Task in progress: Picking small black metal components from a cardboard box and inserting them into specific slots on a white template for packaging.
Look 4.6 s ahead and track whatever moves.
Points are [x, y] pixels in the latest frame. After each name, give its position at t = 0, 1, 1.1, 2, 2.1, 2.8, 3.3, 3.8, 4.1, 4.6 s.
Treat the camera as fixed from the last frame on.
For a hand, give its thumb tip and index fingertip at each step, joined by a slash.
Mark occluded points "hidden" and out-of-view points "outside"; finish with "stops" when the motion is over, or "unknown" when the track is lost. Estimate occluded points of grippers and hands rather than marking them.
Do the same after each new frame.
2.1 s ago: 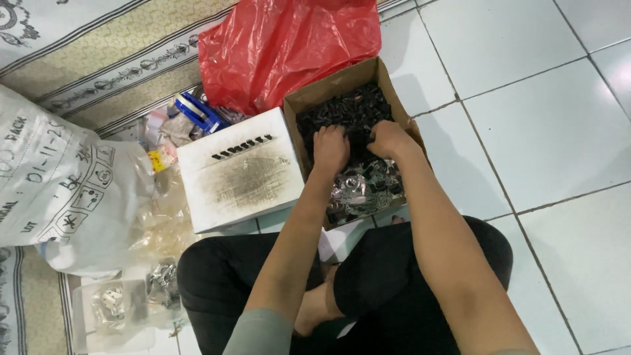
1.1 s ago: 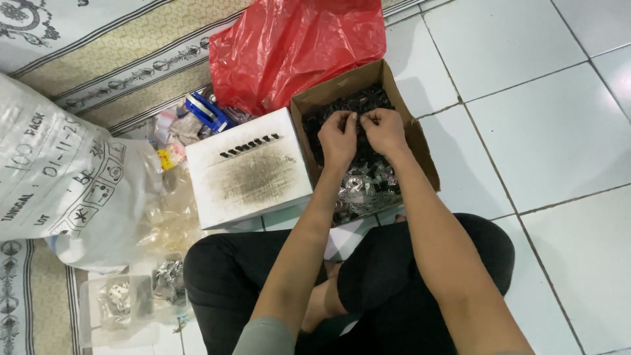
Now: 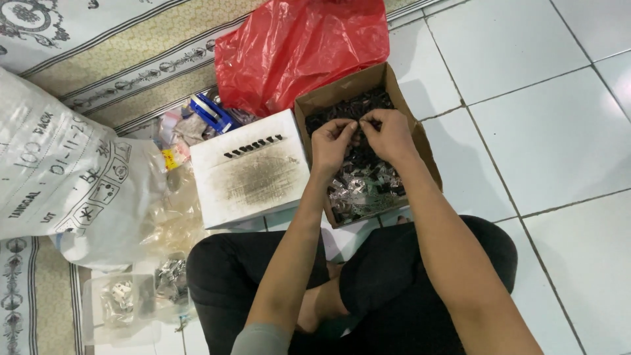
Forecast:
small black metal component: [359, 122] [298, 123] [267, 133] [224, 157] [223, 158] [218, 162] stops
left hand: [354, 123]/[355, 122] [292, 125]/[296, 122] [250, 140]/[253, 129] [218, 175]/[218, 161] [217, 174]/[217, 161] [326, 142]/[330, 132] [348, 139]/[353, 138] [353, 132]/[357, 127] [358, 141]/[358, 133] [359, 138]/[363, 136]
right hand: [363, 119]/[361, 118] [306, 123]/[307, 119] [274, 133]/[273, 126] [239, 157]/[235, 152] [239, 158]/[234, 153] [376, 130]/[375, 123] [369, 140]/[363, 133] [363, 131]/[363, 131] [367, 135]/[372, 135] [360, 134]/[375, 137]

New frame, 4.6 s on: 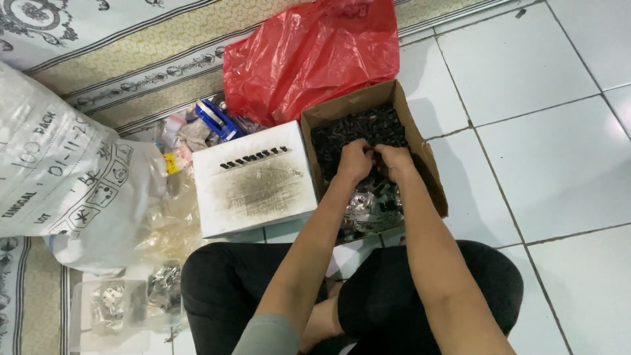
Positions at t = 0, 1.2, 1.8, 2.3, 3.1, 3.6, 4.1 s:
small black metal component: hidden [367, 140] [364, 148] [359, 143] [217, 171] [211, 173] [211, 175]
left hand: [369, 151]/[372, 149] [363, 139]/[367, 138] [360, 146]/[362, 144] [355, 143]/[359, 139] [209, 192]/[206, 176] [212, 188]/[212, 173] [212, 189]/[211, 175]
right hand: [370, 147]/[384, 150] [370, 137]/[369, 141] [365, 150]/[369, 151] [362, 144]/[366, 143] [227, 166]/[224, 162] [231, 168]/[228, 165] [231, 173]/[224, 166]

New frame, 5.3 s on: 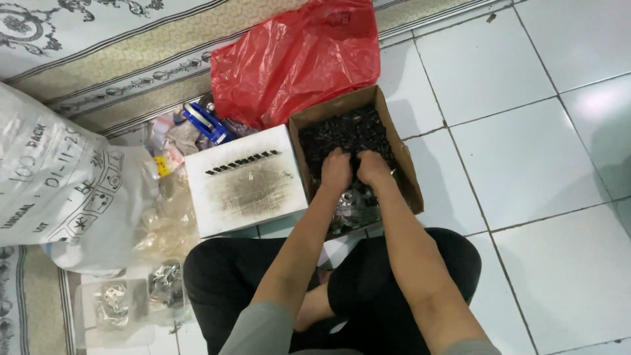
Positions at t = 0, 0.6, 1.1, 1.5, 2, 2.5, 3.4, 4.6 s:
small black metal component: hidden hidden [347, 162] [360, 156] [349, 165] [333, 174] [289, 155] [293, 149]
left hand: [345, 163]/[346, 162] [341, 165]/[342, 168] [343, 164]/[345, 158] [340, 163]/[340, 162] [341, 168]/[344, 164] [323, 179]/[326, 174] [282, 173]/[278, 159] [353, 162]/[355, 154]
right hand: [363, 168]/[360, 156] [365, 169]/[361, 160] [350, 161]/[352, 158] [358, 156]/[360, 157] [354, 162]/[354, 161] [338, 176]/[336, 177] [295, 155]/[291, 152] [375, 157]/[377, 148]

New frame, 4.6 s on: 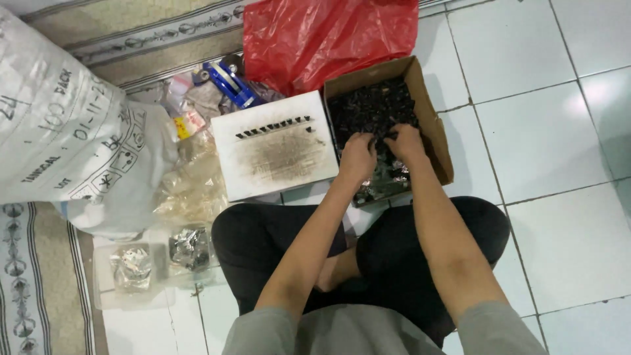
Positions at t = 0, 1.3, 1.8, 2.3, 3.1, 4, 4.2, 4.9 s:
small black metal component: hidden [379, 130] [383, 124] [363, 140] [318, 130] [296, 121] stops
left hand: [372, 143]/[373, 135] [375, 130]/[375, 127] [381, 128]/[381, 123] [357, 141]/[360, 135] [312, 135]/[310, 123] [297, 135]/[291, 121] stops
right hand: [387, 140]/[389, 131] [383, 131]/[382, 131] [390, 121]/[390, 121] [370, 136]/[369, 136] [323, 130]/[323, 122] [306, 121]/[305, 117] stops

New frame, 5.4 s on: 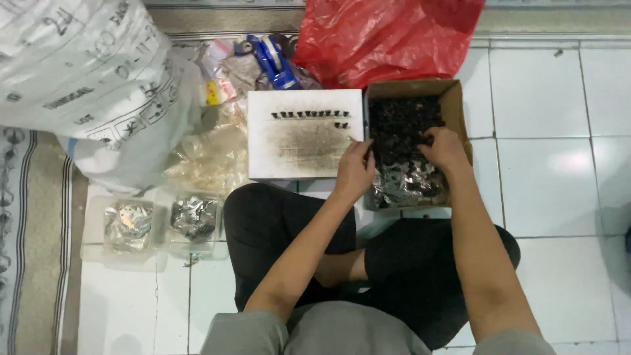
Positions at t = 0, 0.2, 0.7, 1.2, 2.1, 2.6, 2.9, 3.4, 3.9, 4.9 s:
small black metal component: hidden hidden hidden hidden [424, 128] [431, 132] [424, 132] [414, 141] [414, 136] [376, 134]
left hand: [370, 153]/[372, 141] [395, 158]/[396, 152] [382, 142]/[380, 139] [392, 140]/[394, 134] [409, 131]/[407, 128] [416, 137]/[416, 132] [422, 137]/[418, 132] [425, 147]/[421, 140] [423, 140]/[421, 133] [369, 137]/[370, 132]
right hand: [422, 146]/[426, 136] [419, 166]/[422, 158] [412, 147]/[413, 142] [418, 141]/[415, 142] [437, 128]/[432, 130] [446, 133]/[445, 130] [440, 137]/[440, 133] [433, 148]/[432, 141] [425, 138]/[425, 134] [372, 139]/[376, 134]

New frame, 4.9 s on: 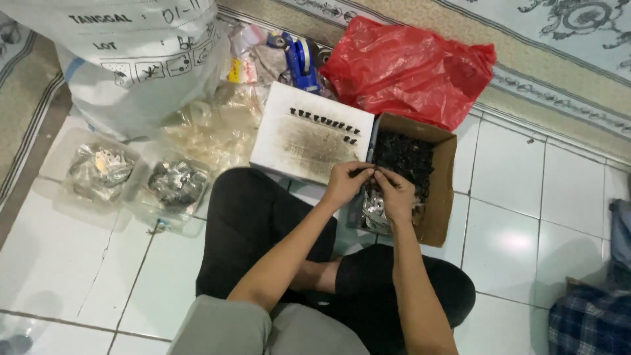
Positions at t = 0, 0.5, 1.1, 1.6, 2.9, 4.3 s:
small black metal component: [376, 169] [346, 143] [339, 142] [338, 146] [352, 145] [352, 145]
left hand: [372, 168]/[374, 164] [335, 157]/[334, 142] [340, 155]/[337, 140] [340, 154]/[337, 141] [381, 180]/[383, 179] [408, 168]/[408, 167]
right hand: [374, 171]/[378, 168] [349, 145]/[348, 139] [343, 147]/[342, 144] [345, 149]/[343, 142] [401, 193]/[398, 189] [430, 172]/[423, 173]

